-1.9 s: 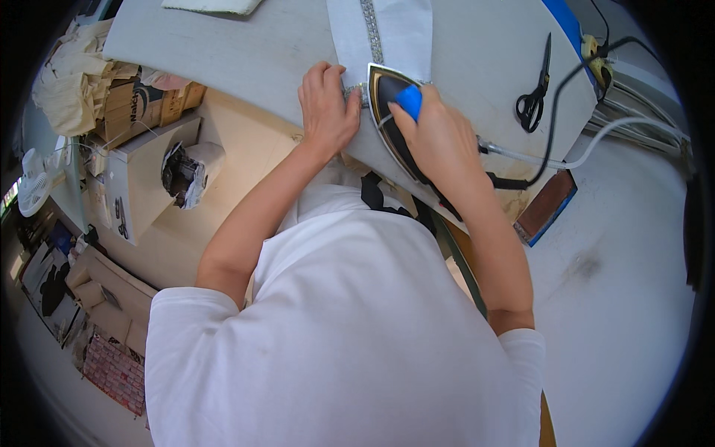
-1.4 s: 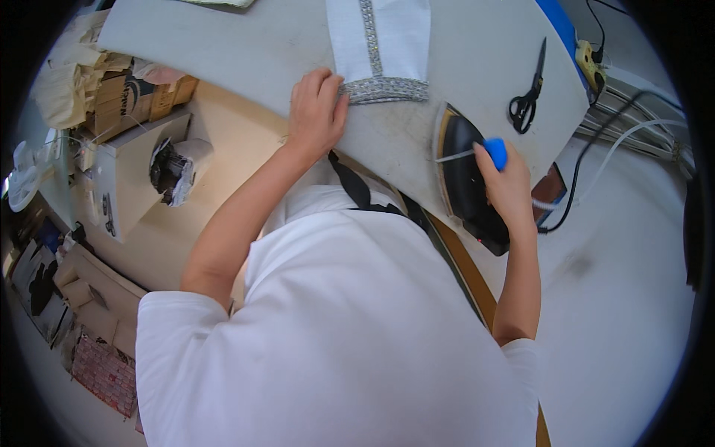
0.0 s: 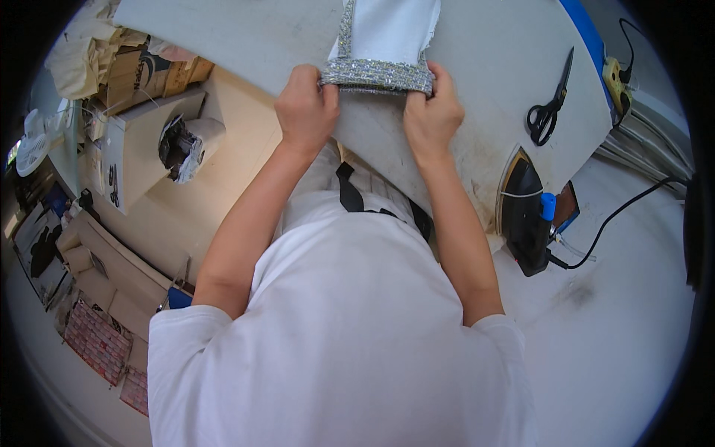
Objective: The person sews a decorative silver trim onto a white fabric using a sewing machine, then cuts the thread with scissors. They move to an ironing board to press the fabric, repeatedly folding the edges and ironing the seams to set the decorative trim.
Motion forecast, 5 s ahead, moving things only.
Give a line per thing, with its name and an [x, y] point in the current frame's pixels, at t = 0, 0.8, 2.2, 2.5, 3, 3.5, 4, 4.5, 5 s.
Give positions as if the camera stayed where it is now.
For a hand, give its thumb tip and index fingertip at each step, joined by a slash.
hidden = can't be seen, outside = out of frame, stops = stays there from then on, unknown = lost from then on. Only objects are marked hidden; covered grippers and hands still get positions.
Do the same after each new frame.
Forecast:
black steam iron with blue handle: [525, 212] [525, 212] [525, 212] [525, 212] [525, 212] [525, 212] [525, 212] [522, 207] [440, 148]
white garment with silver trim: [385, 39] [382, 41] [387, 37] [394, 17] [380, 35] [379, 37] [379, 40] [380, 37] [379, 34]
left hand: [326, 78]/[322, 69] [335, 106]/[344, 64] outside [381, 70]/[394, 36] [341, 93]/[345, 74] [339, 89]/[345, 76] [339, 99]/[346, 83] [380, 116]/[390, 84] [376, 107]/[386, 82]
right hand: [417, 83]/[426, 65] [415, 110]/[418, 70] [447, 8]/[453, 11] [432, 77]/[437, 86] [415, 80]/[418, 78] [401, 95]/[410, 82] [411, 97]/[409, 88] [550, 192]/[564, 191] [445, 140]/[467, 134]

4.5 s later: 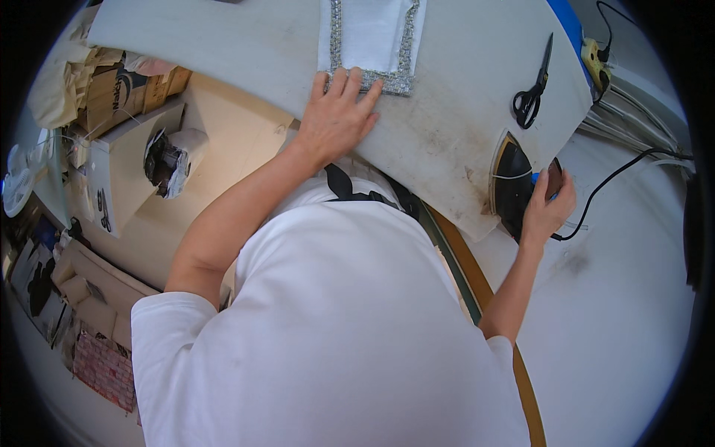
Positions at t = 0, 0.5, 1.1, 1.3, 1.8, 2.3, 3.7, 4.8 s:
black steam iron with blue handle: [515, 188] [438, 143] [403, 108] [423, 113] [410, 110] [349, 90] [412, 123] [496, 194]
white garment with silver trim: [371, 37] [370, 35] [372, 32] [373, 31] [369, 29] [370, 12] [373, 32] [373, 37]
left hand: [373, 114]/[381, 82] [369, 104]/[377, 81] [321, 87]/[317, 96] [328, 87]/[323, 93] [333, 99]/[338, 85] [279, 91]/[278, 80] [334, 60]/[317, 34] [324, 101]/[334, 80]
right hand: [539, 172]/[552, 169] [441, 134]/[460, 125] [405, 110]/[423, 96] [422, 109]/[439, 99] [412, 109]/[430, 98] [343, 114]/[365, 95] [406, 114]/[428, 117] [508, 171]/[510, 182]

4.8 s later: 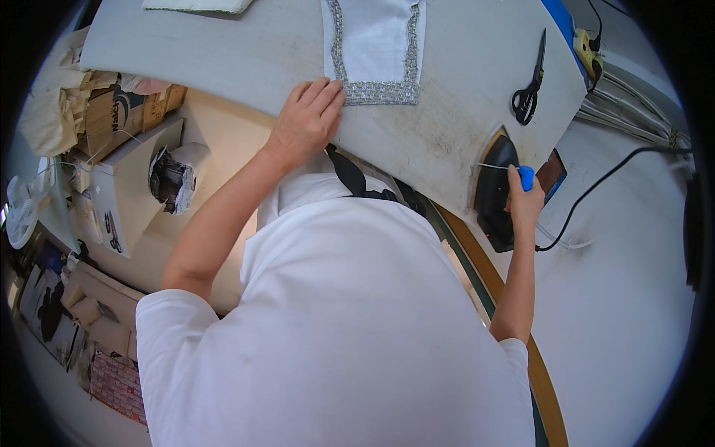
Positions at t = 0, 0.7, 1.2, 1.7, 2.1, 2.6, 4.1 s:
black steam iron with blue handle: [500, 190] [519, 190] [519, 190] [519, 190] [519, 190] [519, 190] [398, 104]
white garment with silver trim: [375, 47] outside outside [390, 77] [378, 61] [383, 50] [387, 34]
left hand: [332, 113]/[341, 93] outside/[338, 3] [343, 2]/[345, 6] [444, 70]/[456, 69] [326, 47]/[325, 55] [344, 35]/[339, 31] [323, 100]/[319, 87]
right hand: [510, 167]/[513, 177] [423, 34]/[421, 40] [438, 25]/[429, 27] [373, 115]/[363, 110] [441, 88]/[443, 87] [416, 54]/[425, 55] [390, 110]/[415, 104]

